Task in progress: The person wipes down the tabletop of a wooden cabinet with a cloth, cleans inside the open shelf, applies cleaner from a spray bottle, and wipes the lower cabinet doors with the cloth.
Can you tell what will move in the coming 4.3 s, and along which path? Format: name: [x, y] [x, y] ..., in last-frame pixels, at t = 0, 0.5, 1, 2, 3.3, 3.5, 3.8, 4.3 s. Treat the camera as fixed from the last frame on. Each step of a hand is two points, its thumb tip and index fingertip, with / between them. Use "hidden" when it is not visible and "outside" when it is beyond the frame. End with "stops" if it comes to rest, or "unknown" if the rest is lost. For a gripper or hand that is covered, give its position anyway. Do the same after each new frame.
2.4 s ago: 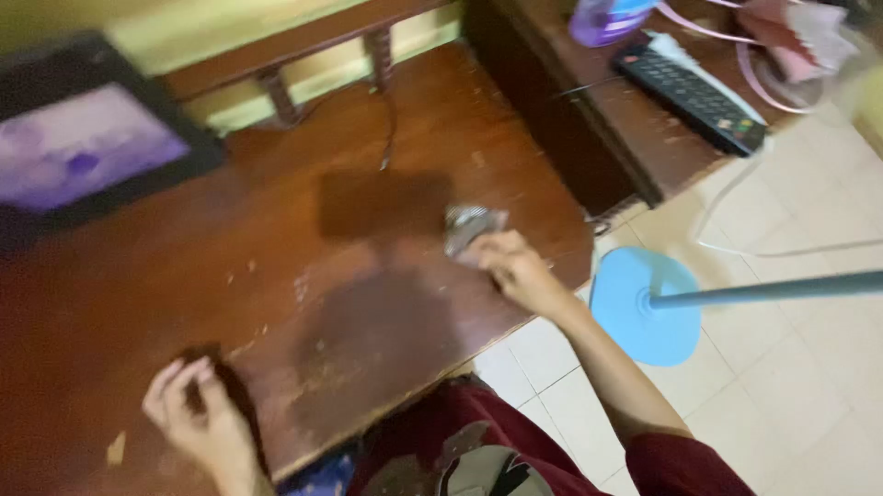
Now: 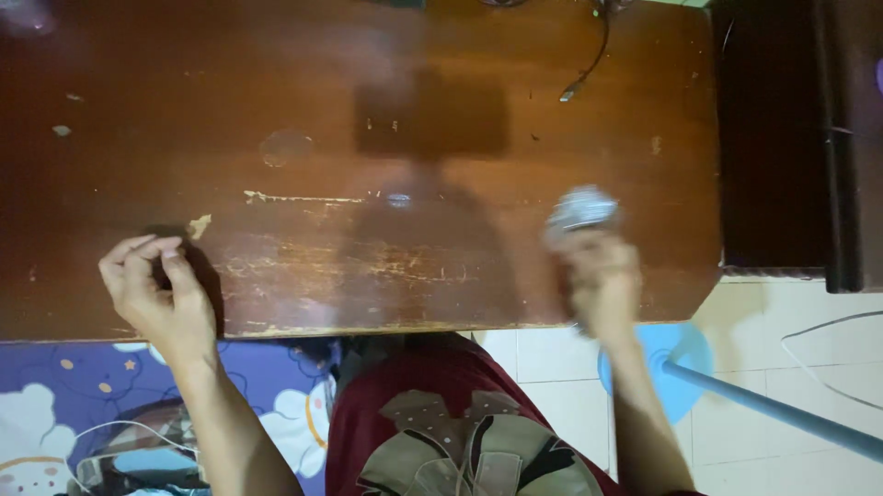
gray-brown cloth with striped edge: [581, 219] [376, 180] [545, 233] [475, 134] [141, 267] [254, 70] [74, 107] [15, 84]
left hand: [170, 258]/[179, 251] [151, 259]/[151, 255] [138, 262]/[133, 255] [128, 275]/[119, 269] outside [5, 330]/outside [13, 341]/[3, 340] outside
right hand: [570, 268]/[557, 256] [354, 230]/[353, 216] [532, 275]/[510, 262] [473, 163]/[459, 148] [213, 311]/[160, 313] [267, 122]/[232, 109] [106, 169]/[44, 134] outside/[0, 118]

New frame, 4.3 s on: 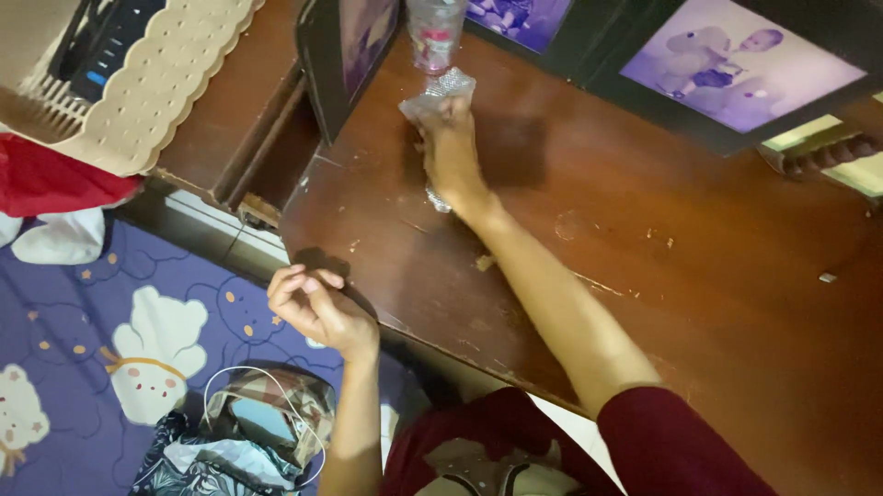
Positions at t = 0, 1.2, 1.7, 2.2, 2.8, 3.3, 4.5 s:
gray-brown cloth with striped edge: [439, 102] [313, 236] [779, 363] [547, 320] outside [736, 441] [562, 386]
left hand: [310, 279]/[299, 280] [281, 297]/[258, 298] [502, 284]/[501, 260] [501, 289]/[504, 263] [512, 266]/[510, 244] [474, 281]/[482, 271] [492, 272]/[500, 252]
right hand: [408, 120]/[413, 117] [340, 292]/[299, 275] [747, 400]/[742, 368] [539, 390]/[522, 354] outside/[845, 486] [675, 470]/[691, 445] [546, 410]/[541, 391]

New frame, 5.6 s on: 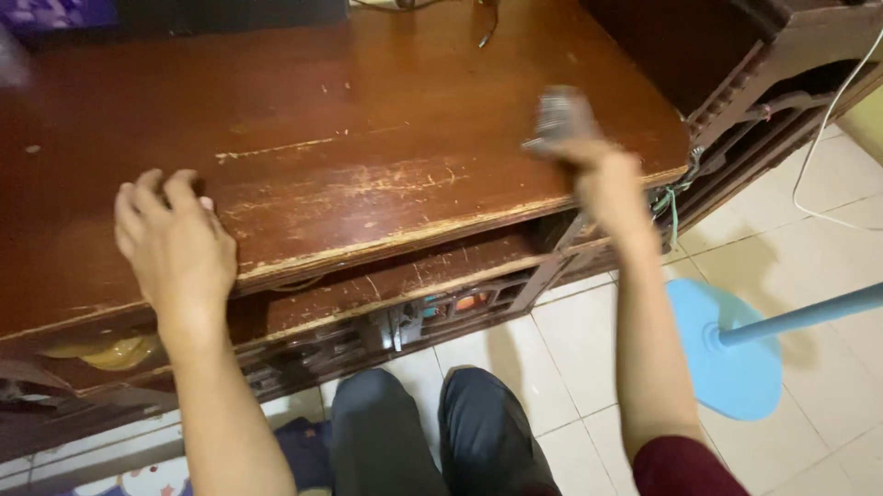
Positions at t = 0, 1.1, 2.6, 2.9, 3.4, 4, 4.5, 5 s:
gray-brown cloth with striped edge: [563, 124] [478, 161] [422, 169] [435, 144] [486, 187] [327, 228] [510, 173] [561, 185]
left hand: [202, 199]/[185, 181] [271, 194]/[241, 159] [439, 216]/[434, 164] [437, 209]/[451, 170] [266, 176]/[275, 163] [250, 178]/[247, 152] [262, 195]/[260, 167] [259, 196]/[263, 168]
right hand: [596, 178]/[553, 140] [523, 134]/[518, 134] [445, 140]/[437, 120] [442, 162]/[445, 109] [521, 245]/[470, 209] [361, 276]/[309, 250] [499, 213]/[479, 191] [563, 226]/[541, 188]

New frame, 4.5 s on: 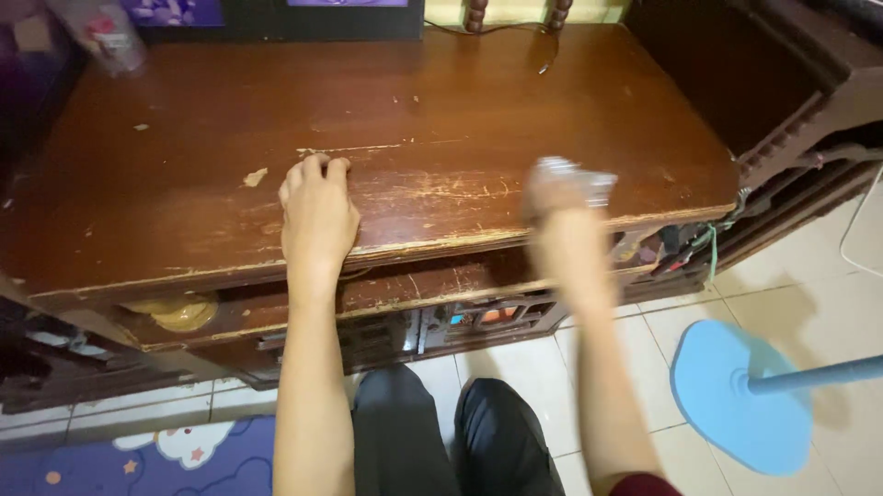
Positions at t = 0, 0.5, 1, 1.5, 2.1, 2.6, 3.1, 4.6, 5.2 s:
gray-brown cloth with striped edge: [568, 190] [619, 204] [419, 238] [568, 213] [663, 190] [396, 216] [607, 155] [661, 145] [414, 203]
left hand: [339, 188]/[341, 163] [337, 189]/[344, 165] [341, 183]/[345, 169] [343, 183]/[345, 167] [347, 184]/[349, 170] [339, 184]/[352, 170] [344, 194]/[351, 170] [365, 161]/[307, 128] [281, 165]/[271, 135]
right hand: [554, 227]/[536, 205] [618, 245]/[599, 205] [407, 283]/[384, 260] [525, 261]/[537, 220] [664, 211]/[643, 172] [423, 253]/[384, 231] [590, 161]/[576, 146] [651, 164]/[633, 147] [456, 247]/[398, 220]

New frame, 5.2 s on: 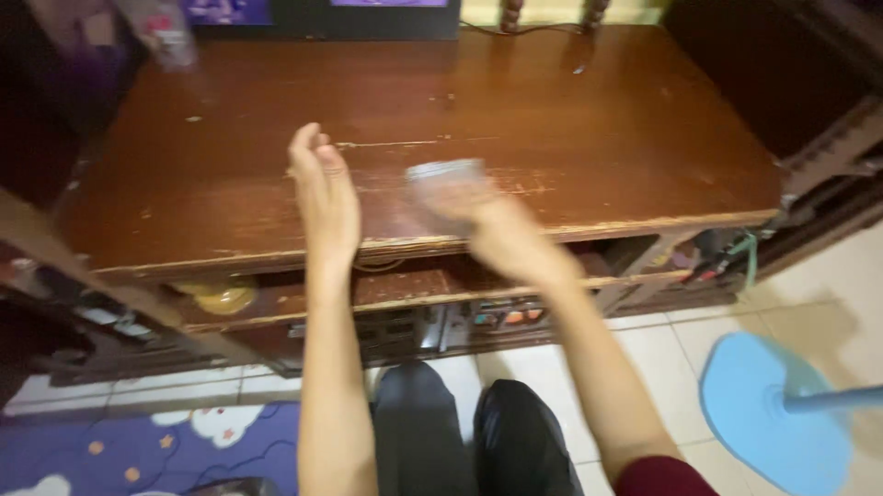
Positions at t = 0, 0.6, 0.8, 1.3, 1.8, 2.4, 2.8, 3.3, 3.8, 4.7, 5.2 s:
gray-brown cloth with striped edge: [447, 189] [331, 168] [206, 227] [672, 185] [426, 198] [500, 107] [561, 140] [448, 145] [717, 154] [767, 172] [480, 225]
left hand: [322, 145]/[311, 119] [205, 246]/[186, 224] [176, 258]/[165, 241] [311, 187]/[316, 175] [333, 191]/[336, 150] [350, 190]/[359, 167] [350, 183]/[355, 170] [351, 180]/[355, 164] [350, 183]/[351, 168] [352, 189]/[355, 179] [348, 189]/[354, 176]
right hand: [488, 234]/[431, 206] [318, 221]/[293, 186] [211, 283]/[188, 279] [673, 214]/[650, 180] [465, 239]/[412, 209] [482, 139]/[474, 115] [603, 180]/[554, 151] [465, 197]/[421, 158] [722, 188]/[694, 151] [758, 194]/[742, 157] [515, 281]/[472, 244]

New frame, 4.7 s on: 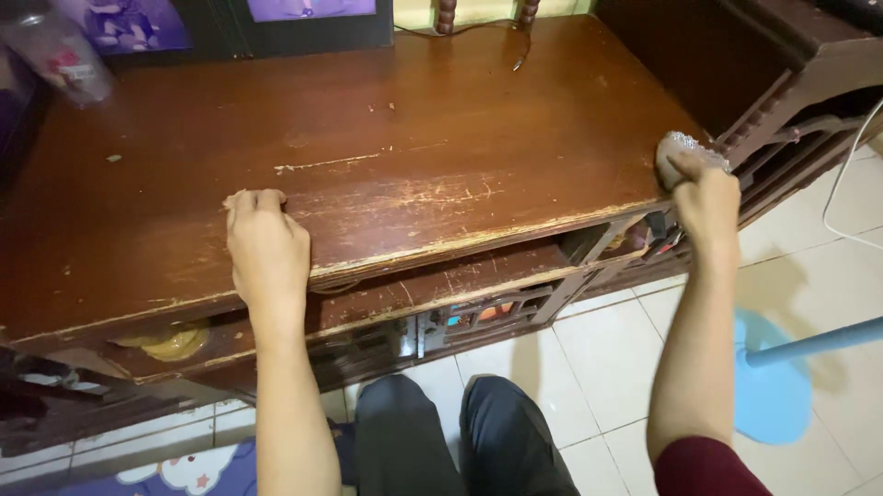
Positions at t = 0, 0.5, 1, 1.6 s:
gray-brown cloth with striped edge: [687, 160] [415, 239] [618, 181] [514, 267]
left hand: [277, 214]/[279, 202] [272, 214]/[279, 200] [274, 210]/[278, 199] [326, 332]/[332, 320]
right hand: [681, 181]/[664, 147] [458, 292]/[408, 260] [617, 218]/[598, 186] [495, 266]/[493, 263]

